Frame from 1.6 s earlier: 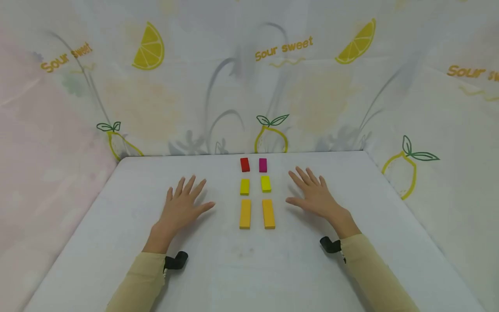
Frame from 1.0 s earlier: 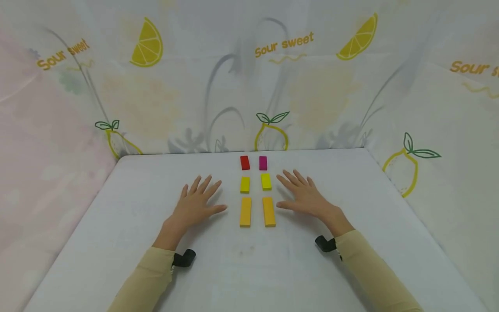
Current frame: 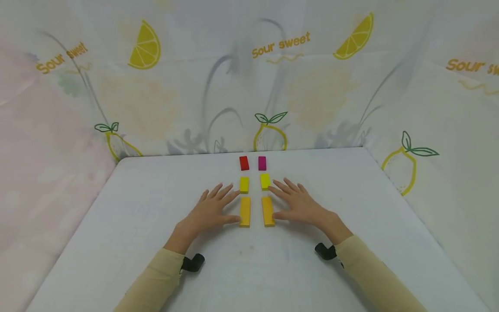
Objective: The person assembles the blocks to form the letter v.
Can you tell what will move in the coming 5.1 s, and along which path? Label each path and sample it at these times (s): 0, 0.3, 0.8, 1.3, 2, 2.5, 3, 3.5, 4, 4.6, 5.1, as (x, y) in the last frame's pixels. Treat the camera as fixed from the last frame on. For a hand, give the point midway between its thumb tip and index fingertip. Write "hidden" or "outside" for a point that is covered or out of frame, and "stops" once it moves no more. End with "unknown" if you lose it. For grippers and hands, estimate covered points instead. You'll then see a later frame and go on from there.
long orange block: (245, 211) (245, 211) (245, 211) (245, 211) (245, 211) (245, 212) (245, 212) (247, 213) (247, 215) (248, 219) (248, 227)
right hand: (266, 202) (267, 207) (264, 211) stops

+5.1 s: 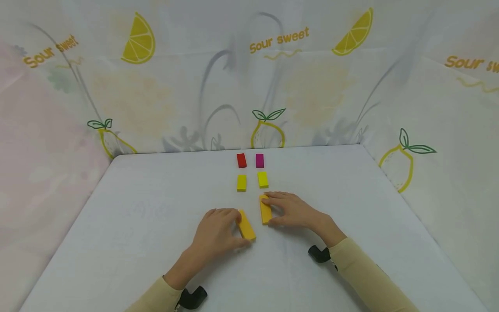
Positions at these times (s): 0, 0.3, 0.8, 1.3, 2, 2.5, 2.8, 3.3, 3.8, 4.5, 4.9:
long orange block: (266, 210) (266, 210) (266, 210) (266, 209) (266, 209) (266, 210) (266, 211) (265, 213) (267, 216) (269, 223) (268, 228)
right hand: (261, 213) (261, 212) (261, 212) (260, 213) (260, 214) (260, 215) (260, 216) (259, 219) (262, 222) (264, 228) (262, 232)

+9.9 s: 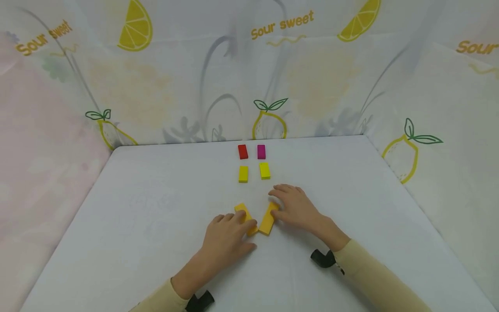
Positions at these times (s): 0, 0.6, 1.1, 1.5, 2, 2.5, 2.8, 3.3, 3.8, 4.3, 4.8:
short yellow block: (264, 171) (264, 171) (264, 171) (264, 171) (264, 171) (264, 171) (265, 170) (265, 171) (266, 172) (270, 173) (276, 174)
left hand: (251, 237) (260, 244) stops
right hand: (267, 204) (274, 191) (278, 182) (277, 177) (267, 172) (262, 172) (261, 174) (261, 174) (262, 174) (266, 175) (272, 177)

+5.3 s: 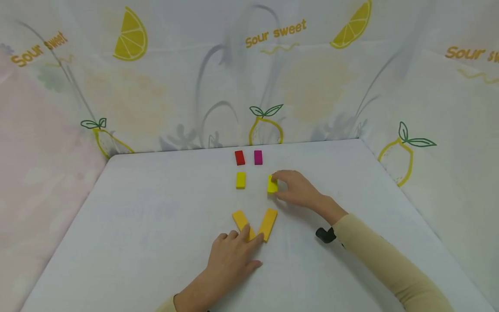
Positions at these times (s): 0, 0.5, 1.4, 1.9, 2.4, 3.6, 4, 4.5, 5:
short yellow block: (272, 185) (274, 190) (274, 195) (276, 196) (276, 197) stops
right hand: (270, 188) (271, 192) (272, 198) (272, 199) (272, 200) stops

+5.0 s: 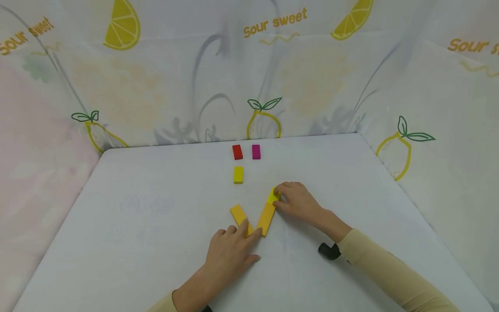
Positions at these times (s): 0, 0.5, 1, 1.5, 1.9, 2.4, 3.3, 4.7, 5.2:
right hand: (270, 200) (270, 200) (270, 200) (267, 196) (263, 186) (264, 175) (263, 162) (250, 151) (250, 153)

